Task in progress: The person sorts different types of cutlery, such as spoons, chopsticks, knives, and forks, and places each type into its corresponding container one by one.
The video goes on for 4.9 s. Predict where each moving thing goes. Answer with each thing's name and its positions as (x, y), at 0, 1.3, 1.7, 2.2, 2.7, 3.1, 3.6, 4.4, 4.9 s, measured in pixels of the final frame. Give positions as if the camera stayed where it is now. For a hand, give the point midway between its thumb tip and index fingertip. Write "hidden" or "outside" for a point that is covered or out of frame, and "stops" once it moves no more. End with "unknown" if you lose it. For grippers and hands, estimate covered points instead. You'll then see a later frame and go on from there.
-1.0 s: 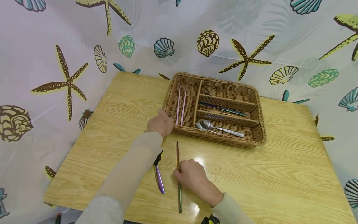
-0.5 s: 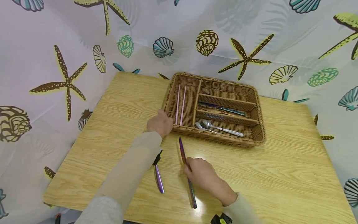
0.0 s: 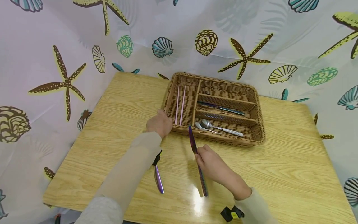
iridescent table knife: (198, 161) (225, 120) (229, 114) (229, 110) (225, 111) (223, 110) (223, 109) hidden hidden
right hand: (196, 156) (222, 121) (225, 114) (225, 109) (223, 110) (222, 112) (223, 112) (224, 105) (206, 116)

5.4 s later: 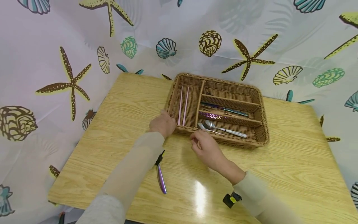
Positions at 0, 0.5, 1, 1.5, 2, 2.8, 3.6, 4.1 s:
iridescent knife with curved purple handle: (159, 167) (159, 167) (159, 168) (164, 166) (169, 163) (192, 161) (223, 133) (232, 120)
right hand: (191, 140) (171, 163) (162, 168) (165, 167) (173, 163) (197, 163) (226, 134) (233, 122)

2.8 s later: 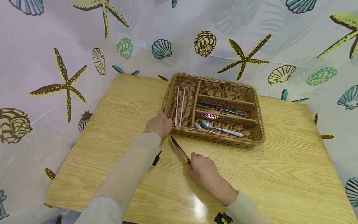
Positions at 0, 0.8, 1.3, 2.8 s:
iridescent knife with curved purple handle: (189, 161) (219, 133) (228, 120) (225, 112)
right hand: (194, 163) (222, 133) (229, 122) (226, 111)

